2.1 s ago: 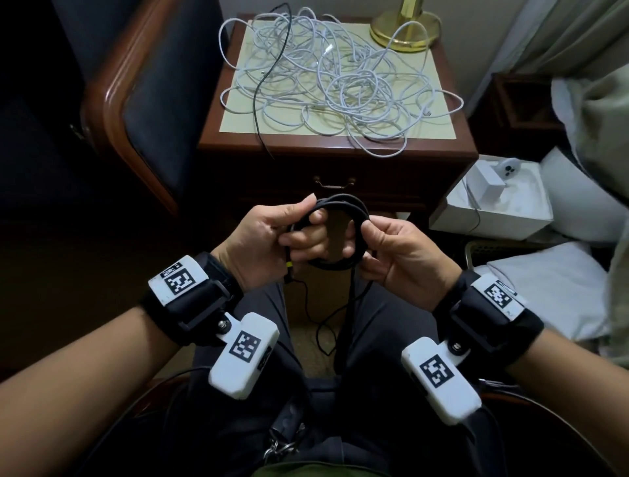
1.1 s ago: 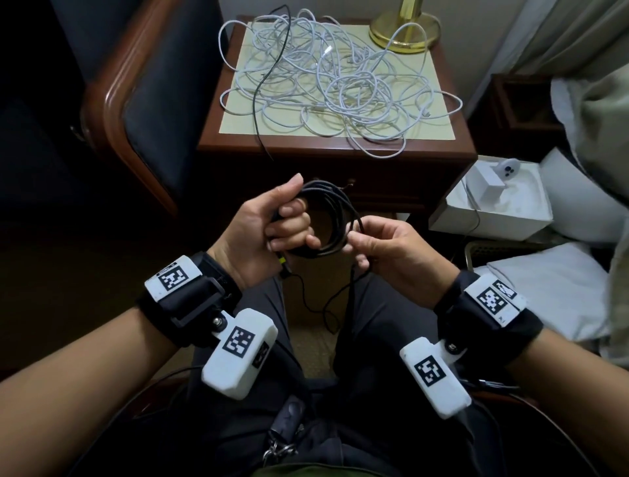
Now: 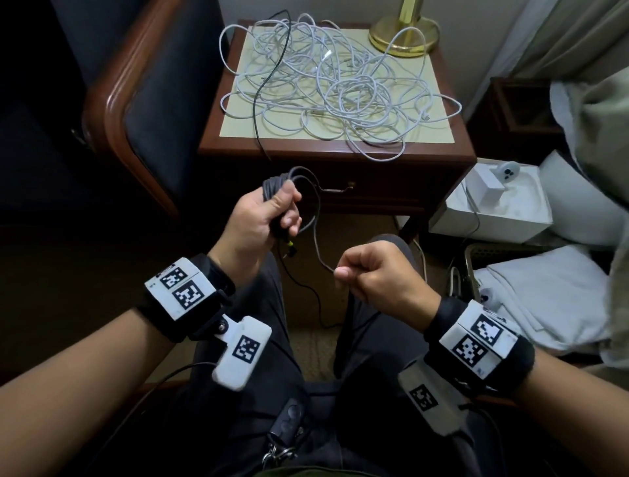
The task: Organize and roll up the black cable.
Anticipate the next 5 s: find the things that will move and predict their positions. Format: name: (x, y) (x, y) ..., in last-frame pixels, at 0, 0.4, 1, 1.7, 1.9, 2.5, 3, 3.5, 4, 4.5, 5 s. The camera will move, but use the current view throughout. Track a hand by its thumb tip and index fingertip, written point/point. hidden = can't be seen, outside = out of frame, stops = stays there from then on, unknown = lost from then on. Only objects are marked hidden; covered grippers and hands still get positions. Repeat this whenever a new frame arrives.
black cable: (292, 202) (325, 248) (317, 255) (261, 178) (272, 189) (320, 237) (313, 238) (254, 175) (294, 202) (324, 257) (257, 163)
left hand: (287, 186)/(296, 201) (336, 238)/(337, 258) (328, 230)/(314, 248) (233, 156)/(241, 168) (256, 166)/(265, 180) (328, 230)/(331, 245) (310, 216)/(309, 232) (220, 155)/(231, 167) (306, 205)/(312, 203) (343, 250)/(343, 260) (219, 139)/(232, 143)
right hand: (330, 267)/(338, 285) (341, 246)/(350, 270) (332, 250)/(357, 260) (344, 260)/(366, 262) (328, 280)/(349, 286) (338, 260)/(346, 280) (341, 239)/(366, 253) (350, 249)/(363, 251) (330, 260)/(340, 281) (344, 238)/(354, 241) (363, 231)/(380, 230)

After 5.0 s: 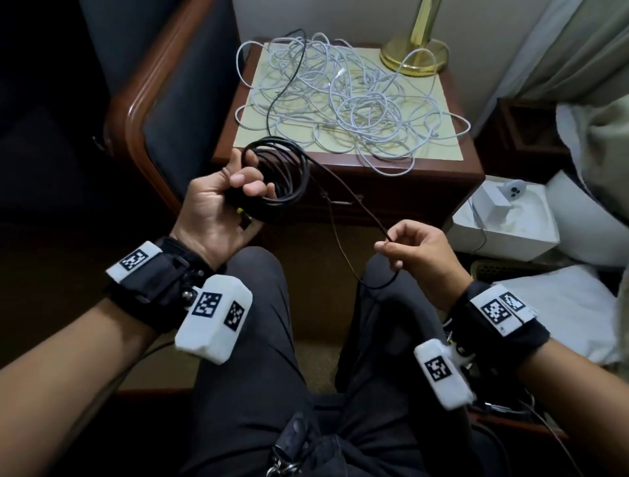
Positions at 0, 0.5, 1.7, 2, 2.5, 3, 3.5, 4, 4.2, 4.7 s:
black cable: (274, 175) (281, 193) (220, 184) (230, 184) (302, 210) (340, 250) (353, 251) (299, 204) (271, 166) (163, 116)
left hand: (239, 151)/(252, 156) (278, 173)/(289, 175) (206, 169)/(207, 170) (219, 165)/(225, 173) (309, 208)/(313, 220) (337, 228)/(343, 242) (334, 223)/(349, 240) (282, 177)/(289, 192) (250, 134)/(255, 152) (108, 73)/(116, 96)
right hand: (374, 244)/(391, 244) (348, 274)/(367, 282) (412, 243)/(432, 239) (383, 256)/(402, 258) (368, 250)/(379, 270) (391, 224)/(389, 248) (398, 217)/(395, 240) (355, 252)/(368, 259) (335, 229)/(347, 238) (331, 204)/(335, 212)

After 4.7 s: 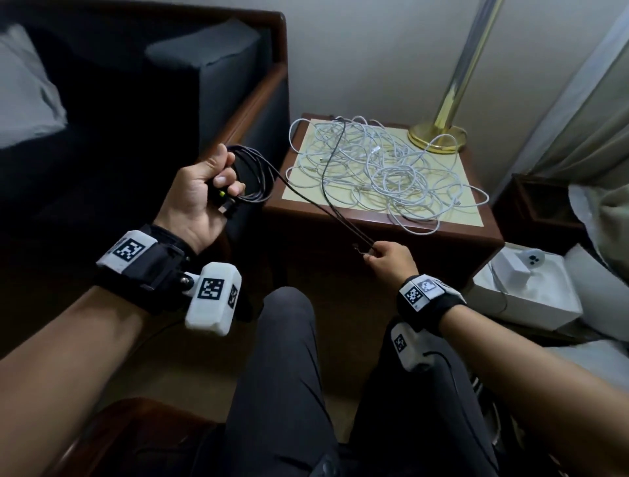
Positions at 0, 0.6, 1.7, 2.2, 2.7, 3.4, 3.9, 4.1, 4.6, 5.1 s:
black cable: (248, 175) (230, 165) (347, 235) (384, 302) (386, 311) (301, 219) (307, 226) (308, 237) (278, 235) (286, 233)
left hand: (225, 146)/(228, 161) (214, 138)/(216, 151) (359, 222)/(345, 237) (396, 286)/(390, 304) (390, 301)/(394, 312) (283, 194)/(281, 213) (291, 197)/(288, 217) (290, 207)/(289, 222) (260, 209)/(258, 221) (270, 206)/(272, 219)
right hand: (365, 255)/(368, 262) (335, 104)/(325, 131) (362, 273)/(381, 218) (390, 306)/(372, 285) (387, 312)/(377, 301) (377, 314)/(391, 312) (377, 303)/(382, 315) (384, 312)/(380, 328) (443, 275)/(455, 274) (420, 277)/(424, 293)

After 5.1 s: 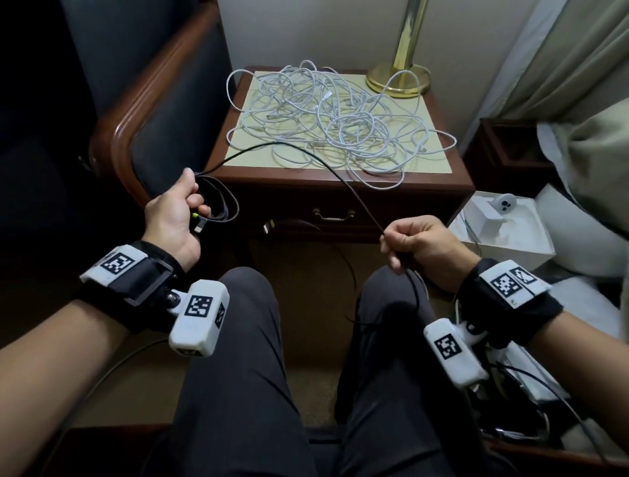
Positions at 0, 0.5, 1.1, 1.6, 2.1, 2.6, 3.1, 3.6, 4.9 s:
black cable: (213, 200) (231, 194) (219, 193) (245, 204) (314, 243) (328, 250) (283, 226) (229, 194) (323, 267)
left hand: (193, 169)/(195, 184) (218, 170)/(217, 181) (202, 168)/(199, 177) (253, 186)/(253, 196) (311, 227)/(314, 236) (304, 216)/(316, 238) (278, 194)/(278, 214) (198, 162)/(206, 181) (343, 261)/(339, 264)
right hand: (382, 235)/(387, 252) (343, 252)/(361, 266) (393, 233)/(401, 237) (331, 286)/(340, 300) (359, 224)/(364, 243) (376, 218)/(378, 226) (345, 249)/(354, 259) (350, 266)/(364, 263) (355, 227)/(348, 249)

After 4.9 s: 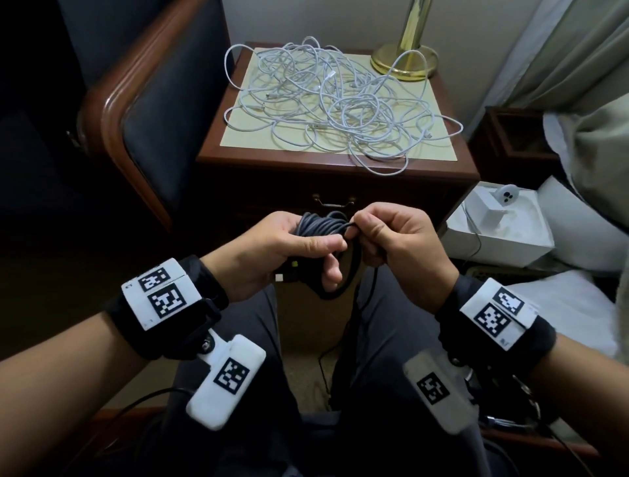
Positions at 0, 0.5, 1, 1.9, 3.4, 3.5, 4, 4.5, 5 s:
black cable: (323, 253) (259, 177) (250, 169) (322, 253) (312, 251) (312, 255) (321, 277) (319, 268) (302, 257)
left hand: (345, 247)/(340, 250) (241, 144)/(241, 156) (234, 139)/(241, 151) (342, 250)/(334, 261) (339, 243)/(329, 256) (336, 248)/(327, 262) (349, 282)/(336, 277) (317, 252)/(324, 236) (280, 244)/(289, 238)
right hand: (358, 212)/(350, 235) (352, 240)/(367, 237) (341, 253)/(349, 264) (340, 231)/(344, 247) (324, 248)/(336, 241) (329, 264)/(327, 219) (334, 268)/(327, 257) (336, 273)/(337, 274) (323, 259)/(331, 251)

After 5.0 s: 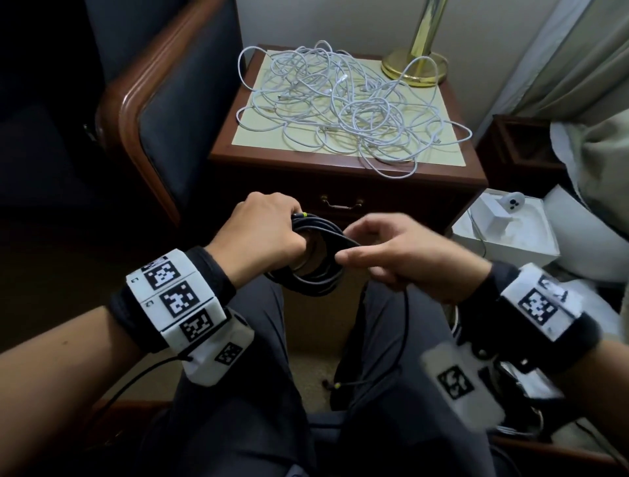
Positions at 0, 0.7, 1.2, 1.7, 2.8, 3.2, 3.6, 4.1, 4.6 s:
black cable: (313, 254) (340, 297) (330, 263) (332, 269) (338, 268) (331, 256) (336, 257) (337, 259) (341, 241)
left hand: (293, 241)/(301, 235) (340, 273)/(337, 274) (311, 244)/(316, 244) (343, 252)/(329, 254) (332, 245)/(318, 240) (326, 232)/(312, 235) (334, 232)/(319, 229) (328, 236)/(315, 239) (337, 237)/(321, 227)
right hand: (335, 256)/(343, 249) (354, 236)/(347, 237) (356, 247)/(323, 248) (349, 259)/(324, 249) (349, 266)/(366, 231) (345, 255)/(356, 248) (344, 252)/(352, 246) (347, 255)/(355, 253) (352, 242)/(362, 242)

